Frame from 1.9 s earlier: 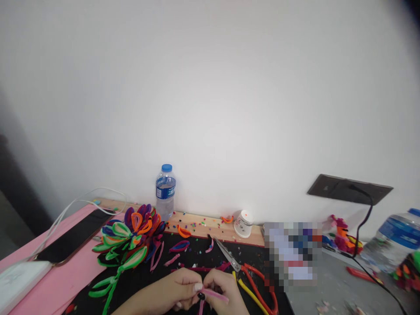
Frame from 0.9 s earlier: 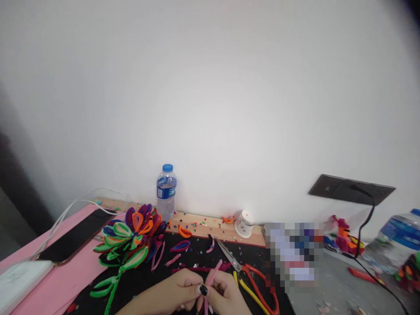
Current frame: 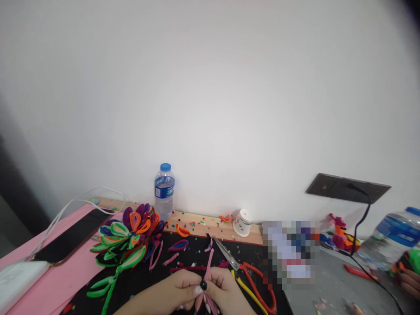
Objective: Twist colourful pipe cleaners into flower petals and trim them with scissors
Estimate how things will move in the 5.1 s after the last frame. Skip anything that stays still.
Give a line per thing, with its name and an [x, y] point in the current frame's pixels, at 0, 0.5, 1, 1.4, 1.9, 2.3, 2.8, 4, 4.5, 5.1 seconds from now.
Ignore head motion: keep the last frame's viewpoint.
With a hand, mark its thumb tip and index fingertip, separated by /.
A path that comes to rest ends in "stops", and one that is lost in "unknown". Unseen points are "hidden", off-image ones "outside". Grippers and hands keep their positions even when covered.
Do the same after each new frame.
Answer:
pink pipe cleaner bundle: [205, 283] [205, 287] [208, 280] [208, 280] [207, 280] [206, 278] [205, 288] [207, 279] [204, 281] [208, 275]
left hand: [204, 284]/[197, 309] [204, 283]/[199, 307] [204, 277]/[199, 299] [204, 277]/[196, 297] [204, 279]/[197, 299] [204, 277]/[201, 295] [202, 282]/[193, 298] [207, 282]/[197, 303] [206, 284]/[196, 302] [205, 278]/[202, 299]
right hand: [202, 283]/[202, 296] [203, 286]/[204, 295] [205, 276]/[208, 290] [207, 277]/[205, 291] [206, 277]/[204, 289] [204, 273]/[205, 290] [203, 286]/[201, 300] [205, 277]/[209, 291] [202, 275]/[210, 293] [205, 269]/[203, 291]

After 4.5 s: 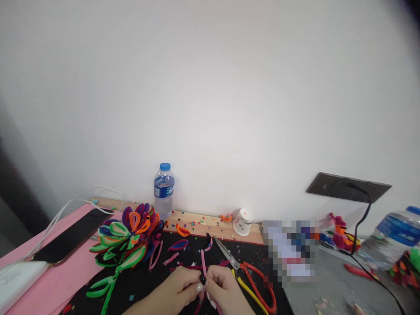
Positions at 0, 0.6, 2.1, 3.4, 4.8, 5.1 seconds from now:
pink pipe cleaner bundle: [204, 281] [209, 275] [204, 270] [209, 278] [198, 260] [196, 261]
left hand: [206, 284]/[196, 302] [205, 277]/[202, 299] [201, 264]/[197, 281] [203, 282]/[202, 300] [200, 263]/[202, 257] [200, 260]/[203, 256]
right hand: [202, 275]/[211, 293] [205, 268]/[203, 290] [203, 276]/[205, 269] [204, 270]/[209, 291] [203, 271]/[205, 271] [205, 266]/[205, 273]

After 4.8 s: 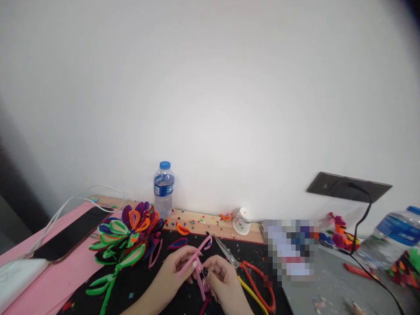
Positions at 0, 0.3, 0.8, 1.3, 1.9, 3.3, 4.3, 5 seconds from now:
pink pipe cleaner bundle: [198, 258] [196, 260] [195, 265] [201, 280] [201, 280] [198, 260] stops
left hand: [200, 262]/[201, 256] [199, 259]/[203, 254] [197, 254]/[197, 266] [205, 274]/[207, 269] [206, 276]/[200, 280] [200, 259]/[198, 263] [201, 265]/[196, 269] [199, 260]/[197, 264]
right hand: [203, 269]/[205, 269] [205, 264]/[205, 271] [205, 265]/[207, 275] [212, 262]/[215, 272] [221, 253]/[211, 268] [214, 263]/[215, 279] [217, 256]/[221, 268] [209, 263]/[206, 277]

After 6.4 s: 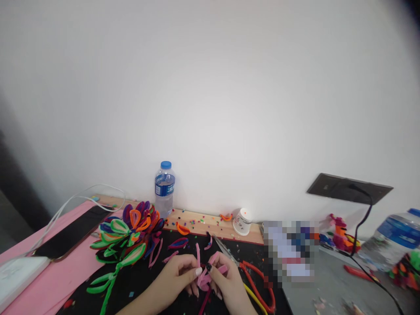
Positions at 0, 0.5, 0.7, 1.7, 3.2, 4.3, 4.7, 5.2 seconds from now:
pink pipe cleaner bundle: [203, 272] [202, 268] [202, 268] [202, 264] [198, 272] [198, 273] [200, 272] [200, 262]
left hand: [204, 269]/[199, 279] [202, 260]/[196, 272] [202, 259]/[196, 271] [202, 262]/[199, 269] [203, 268]/[204, 266] [201, 260]/[199, 265] [202, 264]/[201, 268] [200, 262]/[204, 256]
right hand: [208, 263]/[211, 271] [211, 261]/[215, 269] [210, 261]/[214, 269] [205, 267]/[206, 267] [206, 275]/[204, 277] [207, 278]/[207, 286] [207, 271]/[207, 279] [207, 270]/[209, 271]

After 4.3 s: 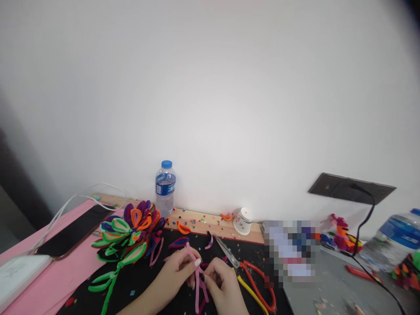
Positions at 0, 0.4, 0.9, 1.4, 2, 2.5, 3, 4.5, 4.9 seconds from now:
pink pipe cleaner bundle: [198, 272] [200, 271] [201, 261] [202, 260] [203, 275] [201, 269] [201, 269] [198, 257] [200, 263]
left hand: [201, 259]/[200, 264] [202, 263]/[202, 267] [200, 261]/[204, 255] [197, 269]/[206, 258] [204, 280]/[203, 268] [202, 269]/[204, 269] [202, 270]/[201, 273] [198, 254]/[196, 255] [199, 257]/[202, 258]
right hand: [208, 277]/[208, 285] [208, 270]/[208, 278] [208, 269]/[209, 270] [212, 259]/[210, 263] [211, 262]/[214, 271] [214, 259]/[217, 274] [212, 269]/[211, 261] [217, 265]/[217, 276] [217, 260]/[218, 271]

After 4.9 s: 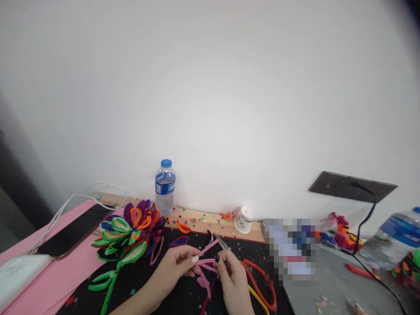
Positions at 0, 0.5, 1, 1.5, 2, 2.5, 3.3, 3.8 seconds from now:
pink pipe cleaner bundle: [201, 262] [202, 267] [200, 262] [197, 260] [202, 266] [198, 260] [200, 263] [194, 255]
left hand: [200, 256]/[202, 256] [206, 265]/[205, 266] [202, 259]/[198, 265] [199, 250]/[192, 261] [205, 267]/[199, 273] [200, 254]/[196, 267] [204, 260]/[196, 272] [198, 248]/[188, 264]
right hand: [218, 259]/[219, 270] [217, 260]/[215, 271] [217, 261]/[215, 269] [206, 276]/[204, 273] [214, 254]/[213, 262] [207, 268]/[212, 286] [212, 261]/[213, 275] [207, 267]/[205, 263]

